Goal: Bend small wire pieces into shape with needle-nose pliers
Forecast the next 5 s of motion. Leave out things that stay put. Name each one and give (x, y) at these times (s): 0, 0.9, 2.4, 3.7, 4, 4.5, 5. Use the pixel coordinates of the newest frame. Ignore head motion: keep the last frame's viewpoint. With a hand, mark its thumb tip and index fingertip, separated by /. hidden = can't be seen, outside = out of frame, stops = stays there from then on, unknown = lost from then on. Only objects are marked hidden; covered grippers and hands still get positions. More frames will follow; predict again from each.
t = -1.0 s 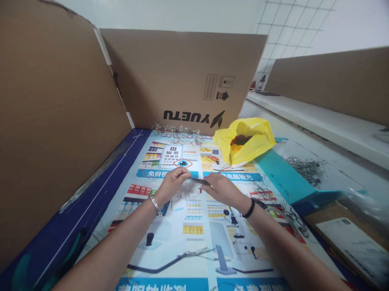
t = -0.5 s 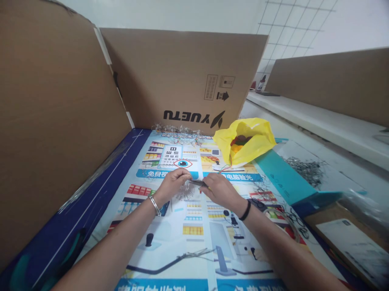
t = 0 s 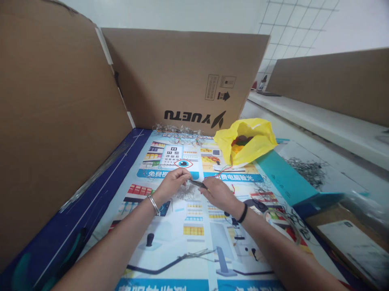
needle-nose pliers: (202, 185) (203, 175) (199, 175) stops
silver wire ornament: (188, 187) (194, 194) stops
left hand: (190, 176)/(191, 178) (196, 187)/(194, 175) (196, 188)/(191, 185) (198, 189)/(190, 183) (195, 188)/(189, 183) (194, 188)/(193, 184) (197, 188)/(195, 187)
right hand: (201, 189)/(204, 190) (200, 183)/(199, 183) (195, 181)/(196, 184) (194, 182)/(196, 184) (194, 181)/(195, 184) (195, 179)/(198, 183) (195, 181)/(199, 184)

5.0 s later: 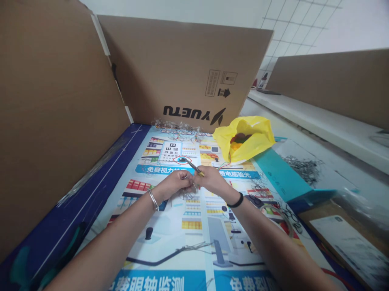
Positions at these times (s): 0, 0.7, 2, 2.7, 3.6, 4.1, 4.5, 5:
needle-nose pliers: (197, 170) (198, 168) (199, 167) (200, 167) (191, 162) (193, 164) stops
left hand: (195, 183)/(193, 182) (192, 181)/(188, 179) (193, 179)/(188, 179) (194, 181)/(190, 180) (190, 181)/(181, 175) (191, 183)/(182, 178) stops
right hand: (193, 177)/(198, 180) (196, 175)/(196, 176) (195, 176)/(197, 178) (199, 175)/(199, 176) (191, 168)/(192, 170) (193, 171)/(193, 172) (193, 172)/(193, 174) (193, 175)/(193, 176)

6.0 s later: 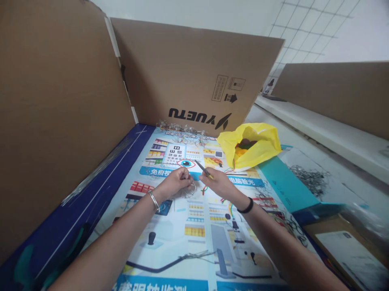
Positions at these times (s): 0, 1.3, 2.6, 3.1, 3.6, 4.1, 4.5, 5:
needle-nose pliers: (205, 171) (204, 187) stops
right hand: (201, 177)/(204, 180) (206, 191)/(209, 188) (214, 186)/(211, 187) (212, 187)/(210, 187) (213, 187)/(210, 186) (204, 189)/(208, 190) (204, 190)/(208, 193) (212, 188)/(211, 188)

